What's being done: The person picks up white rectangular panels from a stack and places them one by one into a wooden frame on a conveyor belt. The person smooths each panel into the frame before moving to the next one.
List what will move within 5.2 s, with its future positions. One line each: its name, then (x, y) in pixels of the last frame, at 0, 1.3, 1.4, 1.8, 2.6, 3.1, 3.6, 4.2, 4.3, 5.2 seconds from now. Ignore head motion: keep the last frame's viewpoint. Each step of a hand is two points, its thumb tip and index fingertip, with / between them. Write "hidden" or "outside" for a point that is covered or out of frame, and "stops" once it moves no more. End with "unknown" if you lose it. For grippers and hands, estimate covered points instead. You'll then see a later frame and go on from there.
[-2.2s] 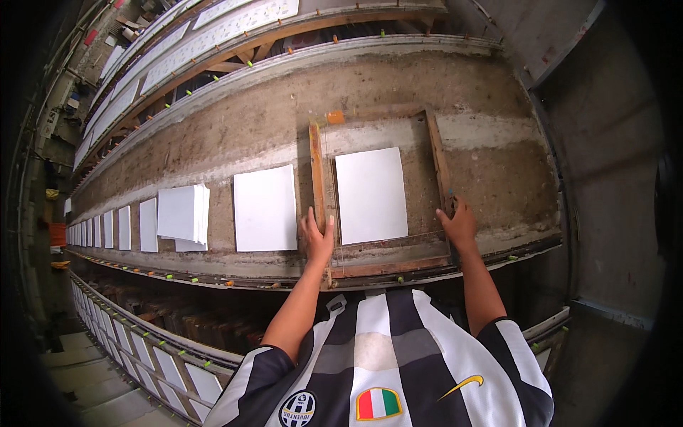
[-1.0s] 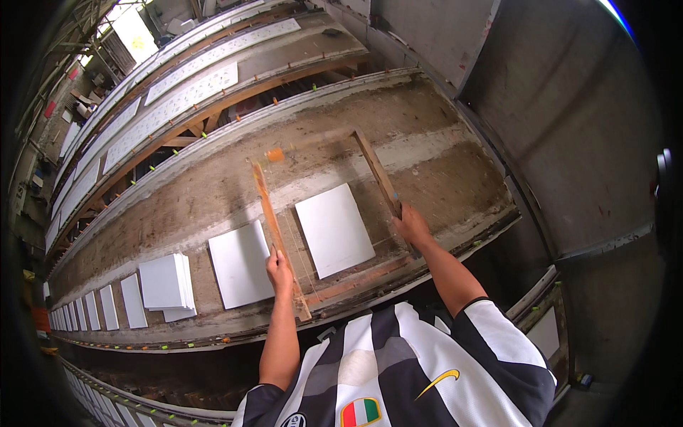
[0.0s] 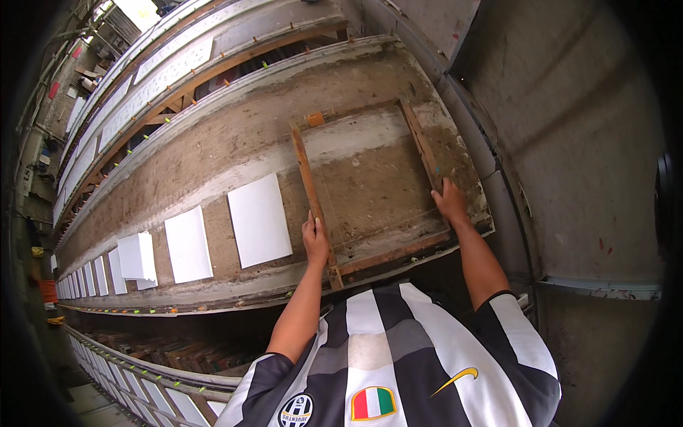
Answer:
stack of white panels: (136, 257) (136, 257) (136, 257) (136, 257) (136, 257) (136, 257) (136, 257) (146, 254) (145, 255) (175, 226)
left hand: (318, 219)/(310, 210) (322, 220)/(313, 210) (323, 220)/(314, 210) (326, 219)/(316, 211) (237, 243)/(239, 237) (175, 266)/(174, 261) (138, 275)/(139, 280) (137, 267)/(143, 267) (138, 266)/(142, 266) (161, 249)/(162, 246)
right hand: (434, 192)/(445, 180) (436, 193)/(445, 183) (436, 193)/(445, 183) (424, 192)/(436, 170) (254, 248)/(247, 226) (200, 265)/(196, 244) (160, 265)/(173, 247) (166, 251)/(176, 232) (163, 252)/(173, 235) (201, 216)/(211, 197)

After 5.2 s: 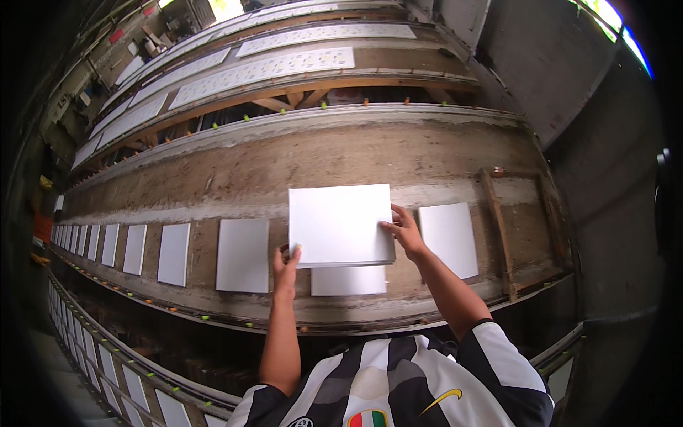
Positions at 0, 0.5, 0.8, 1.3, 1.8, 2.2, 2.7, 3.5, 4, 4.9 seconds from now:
stack of white panels: (340, 225) (429, 232) (429, 233) (431, 235) stops
white rectangular panel: hidden hidden hidden (441, 230) (487, 185) (526, 208) (504, 228) (501, 232) (501, 234) (507, 233)
left hand: (297, 249)/(291, 245) (400, 251)/(389, 248) (405, 251)/(392, 247) (404, 254)/(394, 251) (467, 217)/(450, 207) (510, 213)/(501, 210) (488, 244)/(468, 232) (485, 247)/(467, 233) (484, 248)/(467, 233) (501, 241)/(494, 224)
right hand: (380, 223)/(388, 207) (464, 229)/(466, 216) (463, 230)/(467, 215) (457, 227)/(460, 197) (511, 190)/(509, 184) (535, 198)/(536, 189) (514, 215)/(517, 207) (510, 220)/(514, 210) (510, 221)/(514, 212) (510, 228)/(517, 214)

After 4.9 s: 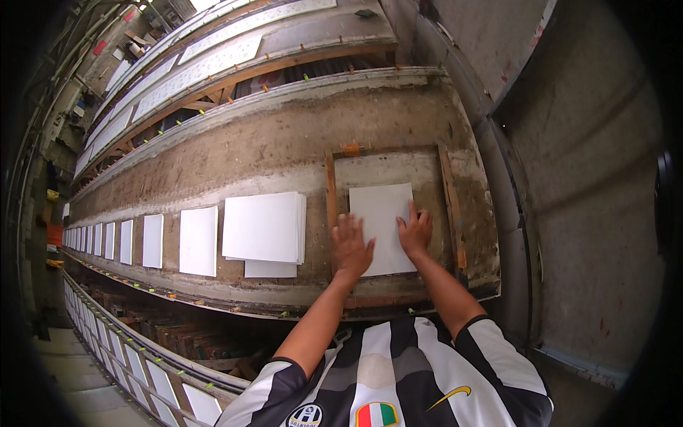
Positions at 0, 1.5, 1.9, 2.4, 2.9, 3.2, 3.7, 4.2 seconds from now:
left hand: (371, 238)/(355, 216) (380, 230)/(369, 208) stops
right hand: (399, 220)/(412, 202) (402, 198)/(405, 207) (390, 214)/(391, 225) (389, 177)/(390, 189) (358, 180)/(362, 188) (380, 180)/(385, 190) (391, 226)/(394, 235) (389, 226)/(392, 232)

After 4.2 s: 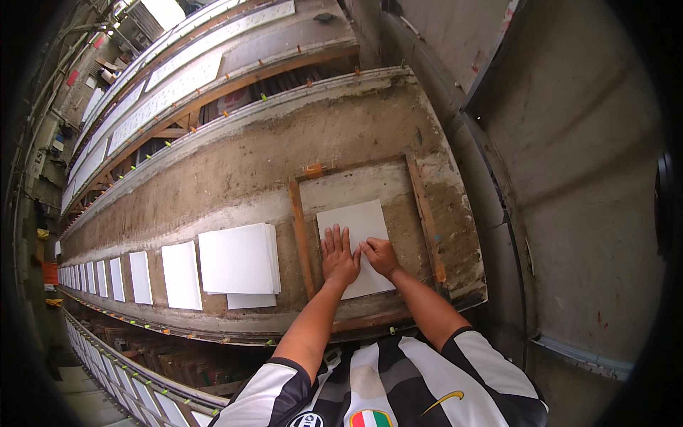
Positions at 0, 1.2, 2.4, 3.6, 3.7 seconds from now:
wooden rectangular frame: (365, 243) (367, 240) (348, 243) (394, 234) (395, 233)
left hand: (359, 248)/(344, 228) (317, 270)/(301, 267) (290, 279)/(286, 279) (348, 304)/(346, 303) (348, 304)/(345, 303)
right hand: (363, 244)/(367, 249) (429, 252)/(443, 231) (430, 251)/(443, 226) (468, 221)/(470, 193) (468, 221)/(469, 193)

